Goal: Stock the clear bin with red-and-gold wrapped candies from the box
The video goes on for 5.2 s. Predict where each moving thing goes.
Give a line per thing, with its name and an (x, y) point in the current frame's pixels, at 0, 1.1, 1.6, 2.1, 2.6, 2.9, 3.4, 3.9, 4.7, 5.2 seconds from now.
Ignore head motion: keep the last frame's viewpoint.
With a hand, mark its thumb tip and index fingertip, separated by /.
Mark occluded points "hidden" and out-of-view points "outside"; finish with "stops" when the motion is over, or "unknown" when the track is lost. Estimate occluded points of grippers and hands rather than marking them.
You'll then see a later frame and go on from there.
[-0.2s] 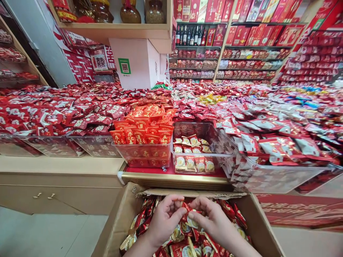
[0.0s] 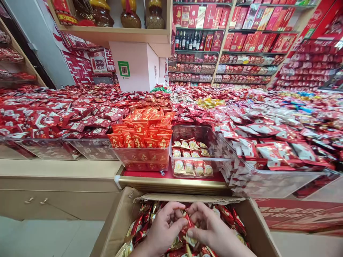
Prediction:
right hand: (188, 231)/(189, 221) (178, 141)/(179, 140) (170, 181)/(172, 185) (194, 233)/(188, 220) (191, 214)/(194, 221) (192, 214)/(194, 223) (200, 216)/(193, 207) (193, 215)/(193, 219) (183, 136)/(187, 138) (182, 153)/(182, 145)

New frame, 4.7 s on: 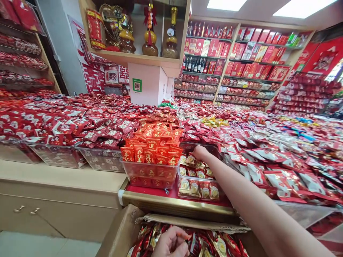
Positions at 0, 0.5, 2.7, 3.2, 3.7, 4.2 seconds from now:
red-and-gold wrapped candy: hidden hidden outside (196, 244) (200, 248) (200, 249)
left hand: (188, 244)/(187, 240) (192, 251)/(190, 248) outside (193, 239)/(191, 243) (199, 249)/(194, 245) (202, 256)/(192, 233)
right hand: (190, 153)/(193, 155) (189, 170)/(189, 162) outside (197, 252)/outside (201, 252)/(199, 244) (207, 237)/(203, 241)

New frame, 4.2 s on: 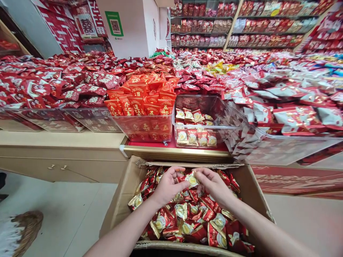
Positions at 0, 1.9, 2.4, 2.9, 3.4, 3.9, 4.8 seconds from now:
left hand: (191, 184)/(185, 171) (184, 183)/(186, 182) (184, 185)/(186, 184) (183, 186)/(185, 185) (184, 186)/(186, 186) (183, 188)/(185, 187) (182, 189)/(184, 187)

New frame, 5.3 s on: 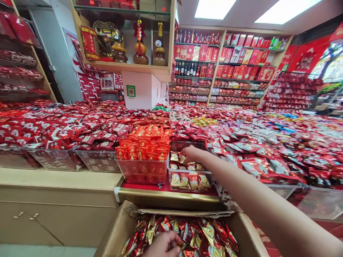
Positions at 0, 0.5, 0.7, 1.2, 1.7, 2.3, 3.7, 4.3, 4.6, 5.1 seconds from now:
red-and-gold wrapped candy: hidden hidden hidden hidden (187, 229) (187, 231) (183, 242) (181, 242) (181, 243) (178, 240)
left hand: (178, 251)/(182, 249) (178, 248)/(181, 246) (169, 240)/(176, 230) outside/(176, 246) (184, 211)/(179, 216) (199, 174)/(199, 172) (194, 172)/(196, 175) (195, 171)/(197, 172) (193, 170)/(194, 172) (188, 171)/(189, 173)
right hand: (185, 163)/(184, 157) (182, 156)/(184, 154) (182, 146)/(184, 144) outside (182, 235)/(179, 232) (188, 242)/(189, 243) outside/(192, 255) outside/(190, 253) outside/(185, 252) outside/(182, 250)

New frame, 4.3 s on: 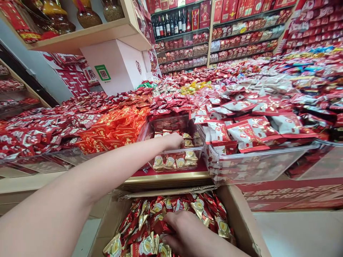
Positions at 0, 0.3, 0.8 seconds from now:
left hand: (178, 151)/(182, 151) (176, 150)/(179, 151) (170, 153)/(172, 154)

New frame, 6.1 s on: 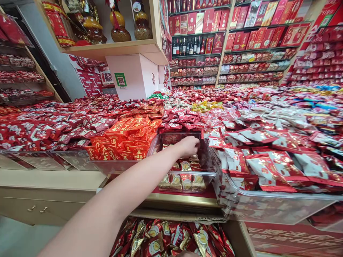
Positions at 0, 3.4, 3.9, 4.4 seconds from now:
left hand: (196, 150)/(198, 149) (185, 176)/(184, 176) (186, 178)/(185, 175) (185, 174)/(184, 169)

